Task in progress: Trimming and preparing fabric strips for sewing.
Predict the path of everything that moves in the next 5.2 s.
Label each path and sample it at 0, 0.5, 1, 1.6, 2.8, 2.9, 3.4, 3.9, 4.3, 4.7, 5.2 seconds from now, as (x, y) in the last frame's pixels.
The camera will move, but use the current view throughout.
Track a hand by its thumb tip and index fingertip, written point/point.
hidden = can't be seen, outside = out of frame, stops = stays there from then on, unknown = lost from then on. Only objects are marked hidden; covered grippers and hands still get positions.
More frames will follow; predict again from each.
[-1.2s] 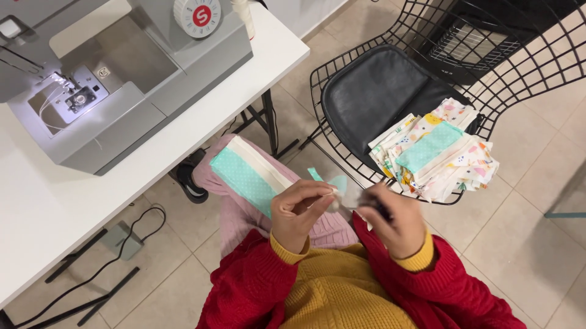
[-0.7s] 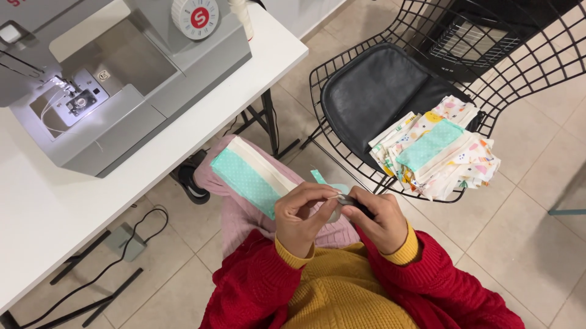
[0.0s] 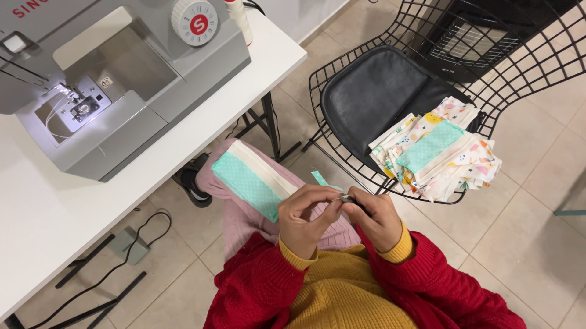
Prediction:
mint and cream fabric piece: (331, 195) (340, 187) (338, 189) (338, 192) (340, 211) (347, 203) (346, 200) (333, 209) (329, 210) (332, 211) (326, 208)
dark thread snips: (356, 204) (357, 207) (356, 208) (361, 209) (382, 198) (400, 190) (381, 198) (370, 198) (375, 193) (372, 190) (354, 211)
left hand: (339, 203)/(338, 195) (332, 198)/(333, 189) (335, 200)/(337, 191) (340, 202)/(342, 195) (350, 212)/(337, 189) (343, 209)/(332, 191) (335, 207)/(332, 199) (330, 202)/(324, 198) (325, 197)/(324, 195) stops
right hand: (345, 203)/(353, 213) (347, 211)/(355, 212) (344, 212)/(355, 216) (353, 209)/(347, 220) (360, 202)/(360, 192) (373, 190)/(377, 183) (351, 209)/(350, 177) (350, 203)/(348, 195) (354, 195)/(354, 196) (358, 194)/(356, 179) (339, 218)/(343, 208)

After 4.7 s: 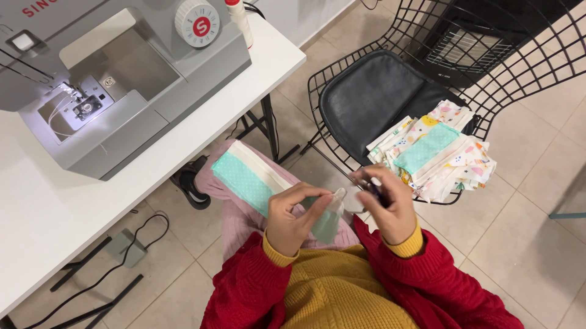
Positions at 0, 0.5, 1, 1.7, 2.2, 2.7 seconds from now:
dark thread snips: (371, 190) (353, 211) (353, 212) (354, 214) stops
left hand: (329, 198)/(328, 195) (325, 199)/(326, 195) (326, 201)/(327, 195) (328, 203)/(328, 198) (332, 205)/(332, 199) (335, 208)/(336, 200)
right hand: (357, 195)/(355, 179) (339, 218)/(342, 208) (339, 218)/(343, 213) (339, 218)/(343, 213) (342, 220)/(346, 218) (348, 215)/(350, 223)

